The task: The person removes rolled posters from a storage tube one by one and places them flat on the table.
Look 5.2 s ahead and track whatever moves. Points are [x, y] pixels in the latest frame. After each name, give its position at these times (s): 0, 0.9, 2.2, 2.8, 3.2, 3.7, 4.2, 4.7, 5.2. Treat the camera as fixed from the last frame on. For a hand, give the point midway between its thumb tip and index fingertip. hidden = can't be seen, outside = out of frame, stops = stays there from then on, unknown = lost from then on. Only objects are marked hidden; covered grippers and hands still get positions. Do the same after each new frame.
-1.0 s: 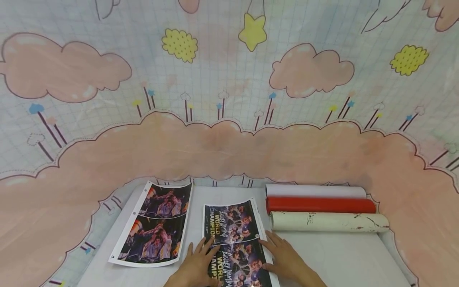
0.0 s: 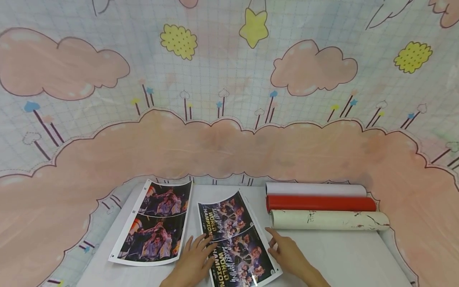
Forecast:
World Champions poster: [233, 237] [244, 248] [255, 245] [262, 250] [269, 253] [285, 259] [308, 266] [324, 264] [337, 264]
left hand: [211, 251] [208, 248] [220, 262] [217, 241] [226, 246] [238, 254] [259, 266] [278, 269] [293, 273]
right hand: [261, 240] [278, 242] unknown

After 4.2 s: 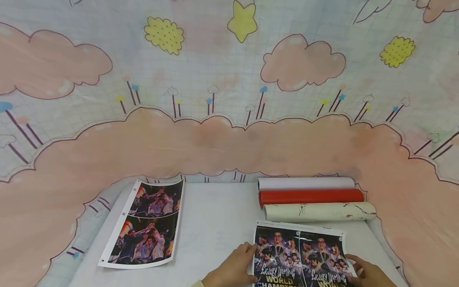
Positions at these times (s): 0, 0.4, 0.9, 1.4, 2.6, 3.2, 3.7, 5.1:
World Champions poster: [301, 258] [316, 256] [328, 255] stops
left hand: [253, 262] [272, 263] [286, 266] [285, 263] [246, 214] [250, 194] [256, 188] [259, 187]
right hand: [339, 266] [349, 260] [360, 261] unknown

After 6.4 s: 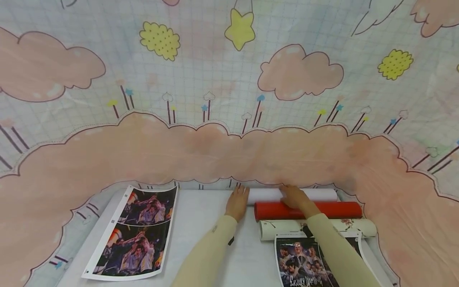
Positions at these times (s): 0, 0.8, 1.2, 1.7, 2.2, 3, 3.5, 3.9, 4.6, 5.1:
white storage tube: [290, 195] [292, 191] [299, 189] [303, 195] [304, 207] [298, 233] [291, 247] [286, 256] [280, 265] [278, 265]
left hand: [241, 193] [244, 187] [247, 188] [249, 198] [242, 211] [224, 232] [218, 248] [210, 253] [207, 261] [205, 262]
right hand: [275, 192] [274, 188] [277, 187] [280, 194] [280, 207] [273, 232] [266, 246] [261, 255] [255, 265] [255, 264]

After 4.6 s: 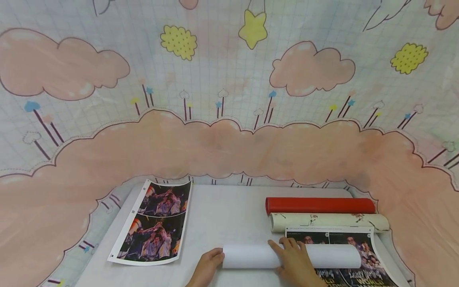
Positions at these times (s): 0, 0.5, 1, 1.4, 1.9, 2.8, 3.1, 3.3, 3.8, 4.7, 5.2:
white storage tube: [291, 256] [290, 255] [290, 255] [291, 255] [291, 255] [292, 255] [294, 254] [295, 254] [302, 251] [309, 245] [320, 244]
purple team photo poster with white back: hidden hidden [219, 258] [219, 257] [219, 256] [215, 253] [212, 250] [210, 249] [203, 245] [188, 244] [174, 231]
left hand: [221, 251] [219, 252] [216, 253] [215, 252] [215, 253] [207, 248] [200, 245] [193, 244] [174, 239] [138, 237] [118, 239]
right hand: [267, 256] [266, 255] [267, 257] [267, 257] [267, 258] [268, 256] [270, 255] [271, 254] [277, 252] [285, 245] [294, 243]

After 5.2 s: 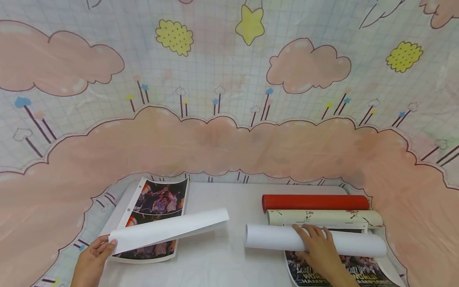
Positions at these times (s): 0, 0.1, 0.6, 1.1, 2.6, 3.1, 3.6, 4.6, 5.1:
white storage tube: [316, 241] [316, 240] [323, 235] [328, 225] [319, 187] [317, 185] [315, 183] [310, 186] [310, 186]
purple team photo poster with white back: [171, 229] [171, 229] [175, 227] [176, 226] [177, 225] [177, 225] [176, 225] [174, 225] [179, 224]
left hand: [114, 237] [114, 237] [118, 233] [122, 232] [122, 232] [123, 233] [122, 232] [118, 232] [125, 230]
right hand: [290, 240] [291, 239] [298, 234] [302, 224] [296, 186] [295, 183] [295, 181] [291, 183] [291, 181]

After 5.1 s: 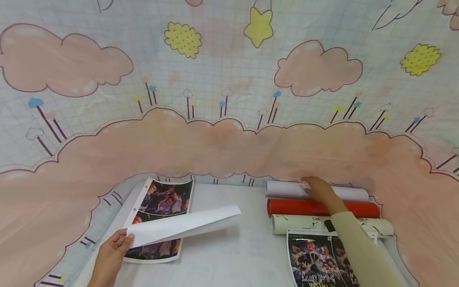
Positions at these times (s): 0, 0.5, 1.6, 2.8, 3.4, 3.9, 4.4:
purple team photo poster with white back: [184, 226] [204, 221] [226, 223] [245, 245] [249, 231] [246, 231] [239, 236]
left hand: [130, 230] [149, 224] [185, 219] [195, 212] [209, 229] [216, 237] [206, 239]
right hand: [297, 185] [286, 196] [248, 229] [265, 228] [273, 231] [270, 234] [265, 244]

